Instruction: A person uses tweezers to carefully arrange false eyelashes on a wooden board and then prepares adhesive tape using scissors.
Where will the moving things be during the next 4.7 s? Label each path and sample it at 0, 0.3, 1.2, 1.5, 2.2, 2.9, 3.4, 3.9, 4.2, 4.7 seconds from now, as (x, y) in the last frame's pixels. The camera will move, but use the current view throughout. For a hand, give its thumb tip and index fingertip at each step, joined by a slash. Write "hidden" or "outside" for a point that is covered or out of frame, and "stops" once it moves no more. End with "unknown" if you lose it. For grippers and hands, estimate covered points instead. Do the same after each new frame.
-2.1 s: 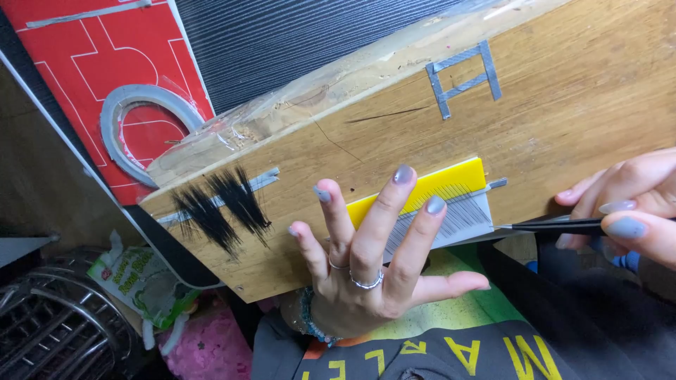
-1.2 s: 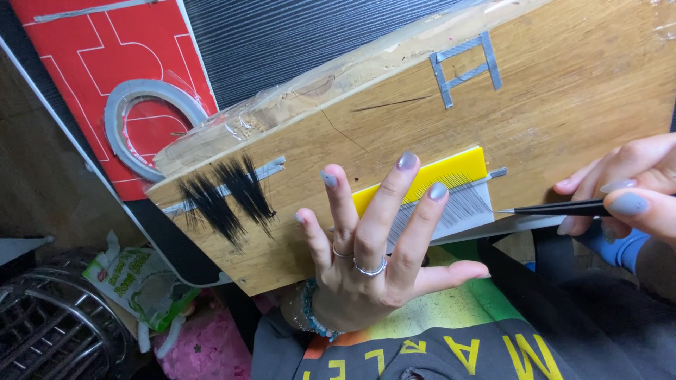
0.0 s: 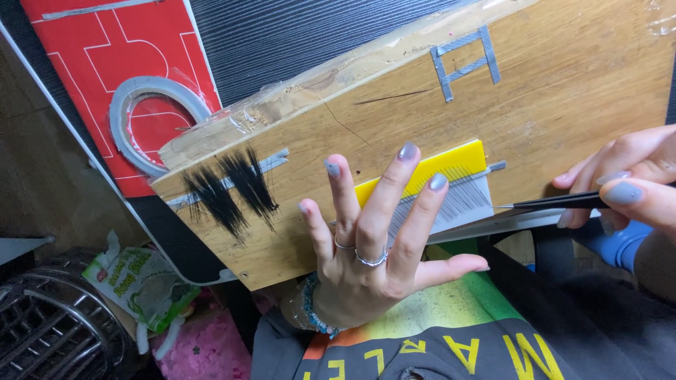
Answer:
black pointed tweezers: (597, 198) (597, 199) (594, 197) (593, 197) (595, 191) (669, 119) (517, 284) (383, 294) (380, 286) (377, 283)
left hand: (501, 266)/(436, 183) (501, 266)/(436, 182) (505, 265)/(454, 176) (506, 268)/(478, 177) (511, 283)/(433, 188) outside/(345, 371) (257, 282)/(228, 284) (268, 268)/(239, 269) (272, 270)/(245, 267) (270, 269)/(244, 266)
right hand: (612, 181)/(617, 235) (609, 180)/(617, 235) (600, 178)/(620, 235) (598, 174)/(609, 231) (599, 170)/(613, 231) (619, 163)/(611, 157) (516, 301)/(523, 281) (368, 285)/(381, 288) (362, 275)/(377, 283) (359, 270)/(372, 279)

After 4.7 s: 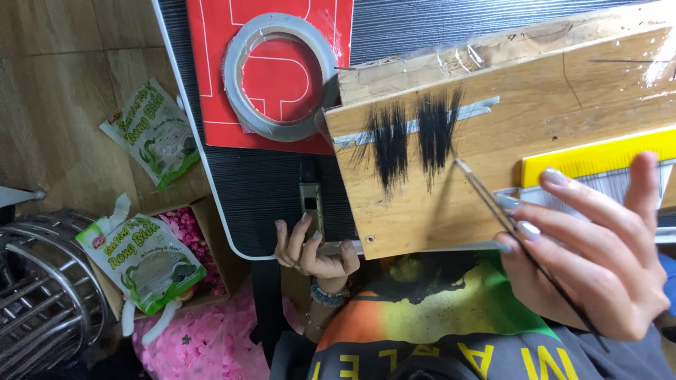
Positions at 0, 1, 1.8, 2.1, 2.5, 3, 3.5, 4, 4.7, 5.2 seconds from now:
black pointed tweezers: (531, 253) (581, 258) (664, 212) outside outside outside outside outside outside outside
thin bunch of black lash fibers: (627, 61) (627, 61) (627, 61) (627, 61) (627, 61) (605, 84) (605, 95) (593, 94) (551, 100) (551, 100)
left hand: (341, 244)/(317, 236) (341, 242)/(322, 230) (340, 250)/(328, 231) (345, 248)/(325, 232) (343, 246)/(324, 233) (345, 249)/(320, 233) (343, 249)/(319, 233) (345, 250)/(318, 233) (562, 286)/(528, 157) (593, 270)/(556, 102)
right hand: (506, 238)/(522, 249) (555, 244)/(573, 240) (637, 208)/outside (662, 186)/outside (664, 159)/outside (672, 153)/outside (655, 176)/(663, 174) (654, 176)/(662, 180) outside outside

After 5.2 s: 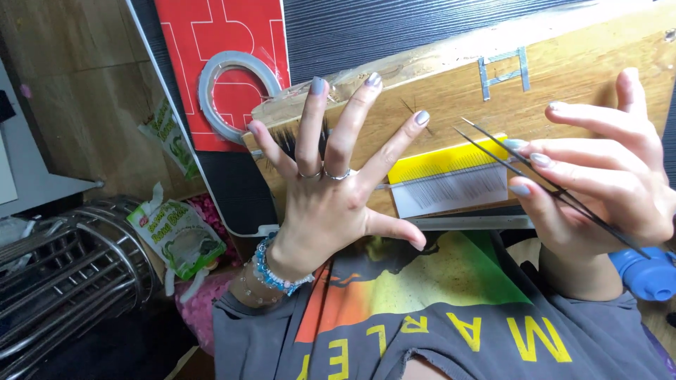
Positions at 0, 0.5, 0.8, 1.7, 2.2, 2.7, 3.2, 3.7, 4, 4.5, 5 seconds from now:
black pointed tweezers: (552, 188) (534, 197) (521, 201) (503, 204) (504, 206) (507, 207) (521, 201) (547, 196) (529, 197) (522, 200) (531, 207)
left hand: (438, 253)/(424, 119) (427, 257)/(419, 126) (427, 259)/(417, 126) (422, 259)/(417, 126) (421, 261)/(418, 126) (422, 262)/(419, 128) (414, 285)/(405, 135) (372, 310)/(358, 167) (359, 311)/(348, 180) (346, 303)/(337, 184) (342, 299)/(330, 182)
right hand: (524, 174)/(545, 174) (504, 186)/(519, 181) (493, 192)/(504, 187) (487, 194)/(493, 192) (486, 196)/(495, 195) (482, 194)/(493, 196) (497, 189)/(509, 190) (526, 178)/(537, 184) (502, 184)/(517, 183) (494, 188)/(504, 188) (509, 189)/(523, 186)

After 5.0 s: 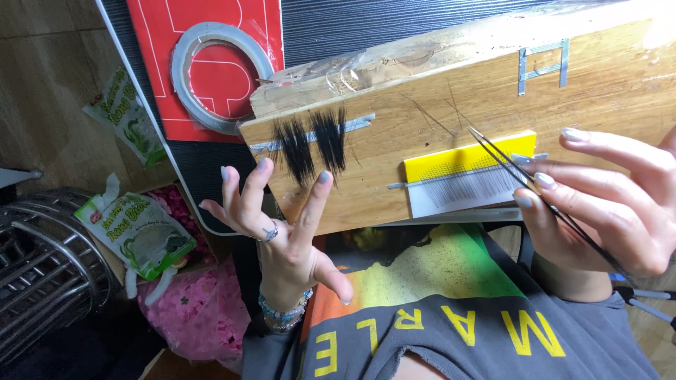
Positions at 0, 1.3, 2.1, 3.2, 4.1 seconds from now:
black pointed tweezers: (551, 207) (562, 217) (564, 213) (595, 215) (562, 204)
right hand: (528, 188)/(542, 184) (537, 197)/(546, 191) (538, 196)/(553, 191) (572, 197)/(592, 198) (538, 187)/(551, 183)

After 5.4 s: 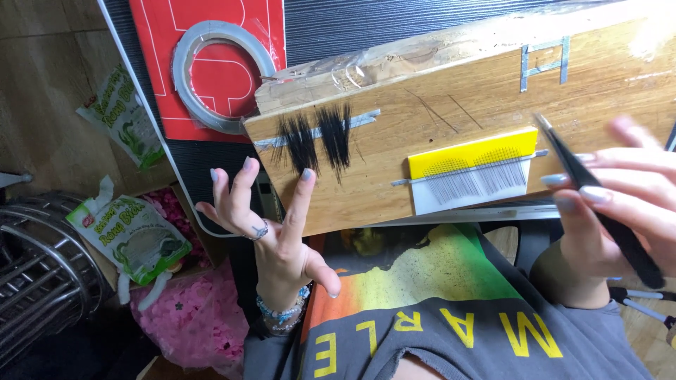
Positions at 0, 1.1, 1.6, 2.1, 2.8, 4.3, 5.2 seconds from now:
black pointed tweezers: (599, 201) (575, 199) (575, 196) (572, 196) (554, 198) (551, 196) (566, 312)
single black lash fiber: (466, 112) (456, 118) (454, 117) (455, 114) (460, 111) (466, 106) (484, 123)
left hand: (340, 303)/(314, 175) (346, 290)/(306, 169) (348, 290)/(308, 169) (347, 290)/(307, 170) (345, 289)/(307, 171) (344, 294)/(309, 172) (416, 332)/(412, 321)
right hand: (564, 196)/(582, 200) (539, 184)/(557, 179) (536, 183)/(557, 179) (537, 183)/(561, 177) (531, 192)/(541, 182) (528, 183)/(543, 183) (553, 319)/(572, 318)

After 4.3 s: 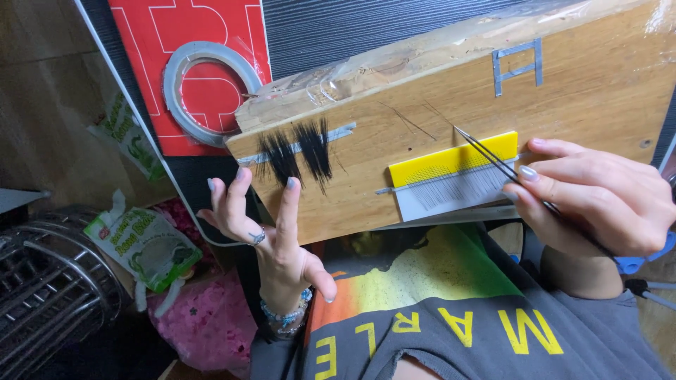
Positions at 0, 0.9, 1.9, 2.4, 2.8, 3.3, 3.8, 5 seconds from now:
black pointed tweezers: (539, 196) (566, 312) (559, 327) (550, 315) (581, 248) (551, 197) (534, 208) (555, 206)
single black lash fiber: (439, 113) (451, 133) (451, 133) (451, 133) (451, 133) (451, 133) (455, 137) (456, 135)
left hand: (335, 301)/(298, 181) (395, 341)/(389, 331) outside/(468, 333) (385, 351)/(386, 322) (334, 278)/(250, 313) (283, 270)/(219, 271) (286, 265)/(225, 262) (283, 264)/(232, 258)
right hand: (515, 184)/(531, 183) (553, 319)/(572, 318) (538, 329)/(565, 334) (541, 322)/(563, 320) (558, 252)/(576, 233) (517, 185)/(539, 175) (513, 188)/(524, 191) (529, 194)/(543, 186)

